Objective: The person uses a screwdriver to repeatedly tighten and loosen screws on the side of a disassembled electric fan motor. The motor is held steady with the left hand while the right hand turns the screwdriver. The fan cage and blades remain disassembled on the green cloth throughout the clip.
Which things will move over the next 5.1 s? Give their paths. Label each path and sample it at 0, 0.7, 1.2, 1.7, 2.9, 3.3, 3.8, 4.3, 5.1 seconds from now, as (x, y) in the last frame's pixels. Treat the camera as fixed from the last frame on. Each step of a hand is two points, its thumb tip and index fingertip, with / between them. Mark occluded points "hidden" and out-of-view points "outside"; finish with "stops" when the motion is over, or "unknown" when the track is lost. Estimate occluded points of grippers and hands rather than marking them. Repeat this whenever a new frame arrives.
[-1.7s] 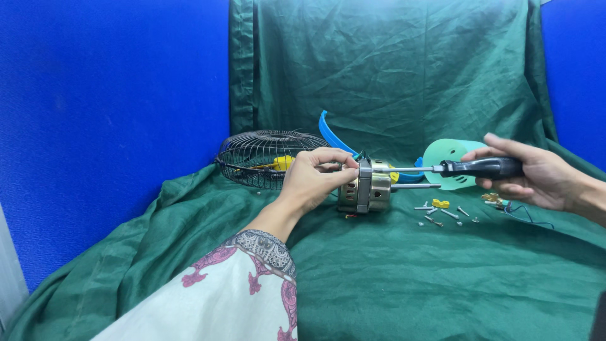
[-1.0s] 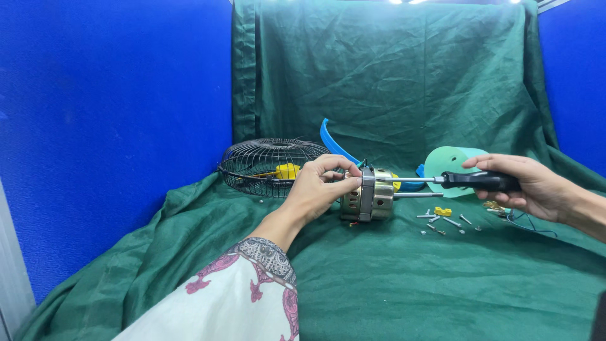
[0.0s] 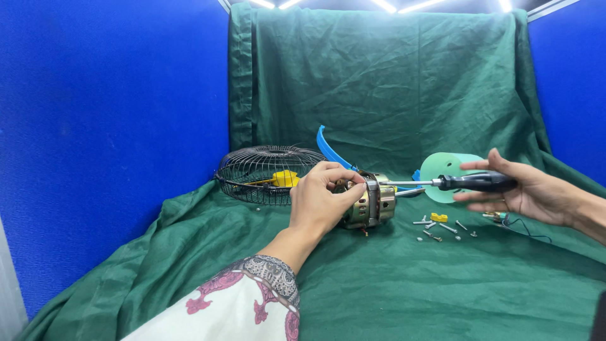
right hand: (499, 157)/(472, 175) (486, 168)/(475, 181) (486, 170)/(477, 156) (480, 172)/(466, 177) (482, 158)/(468, 175) (482, 171)/(462, 171) (486, 169)/(469, 152) (500, 168)/(480, 159) (483, 174)/(461, 155)

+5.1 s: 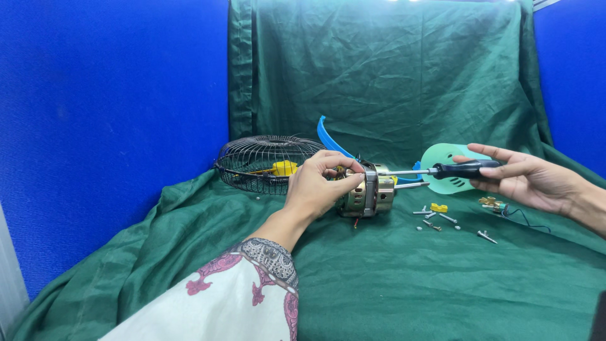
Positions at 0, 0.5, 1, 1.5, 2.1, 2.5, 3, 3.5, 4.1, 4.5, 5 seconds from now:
right hand: (485, 165)/(464, 147) (493, 142)/(468, 162) (510, 140)/(477, 146) (488, 156)/(469, 163) (490, 149)/(479, 163) (499, 143)/(472, 154) (499, 154)/(473, 165) (488, 170)/(471, 160) (488, 164)/(471, 161) (484, 153)/(472, 170) (487, 164)/(468, 166)

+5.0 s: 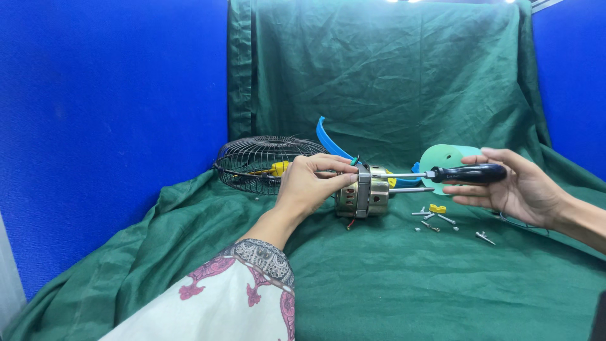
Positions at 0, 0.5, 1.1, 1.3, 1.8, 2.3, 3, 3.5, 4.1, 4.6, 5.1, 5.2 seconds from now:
right hand: (486, 166)/(467, 167) (485, 167)/(472, 165) (479, 162)/(458, 164) (477, 157)/(450, 170) (491, 158)/(466, 159) (488, 176)/(464, 145) (479, 176)/(457, 142) (484, 161)/(461, 160) (485, 155)/(456, 159) (477, 170)/(455, 183) (483, 170)/(460, 157) (486, 161)/(459, 166)

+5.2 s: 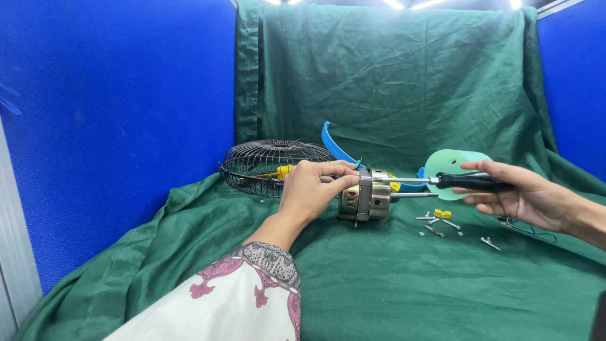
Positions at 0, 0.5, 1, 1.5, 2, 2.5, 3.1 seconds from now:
right hand: (493, 165)/(466, 170) (490, 174)/(470, 165) (486, 180)/(467, 163) (483, 165)/(469, 171) (489, 167)/(462, 181) (496, 168)/(471, 171) (489, 159)/(473, 171)

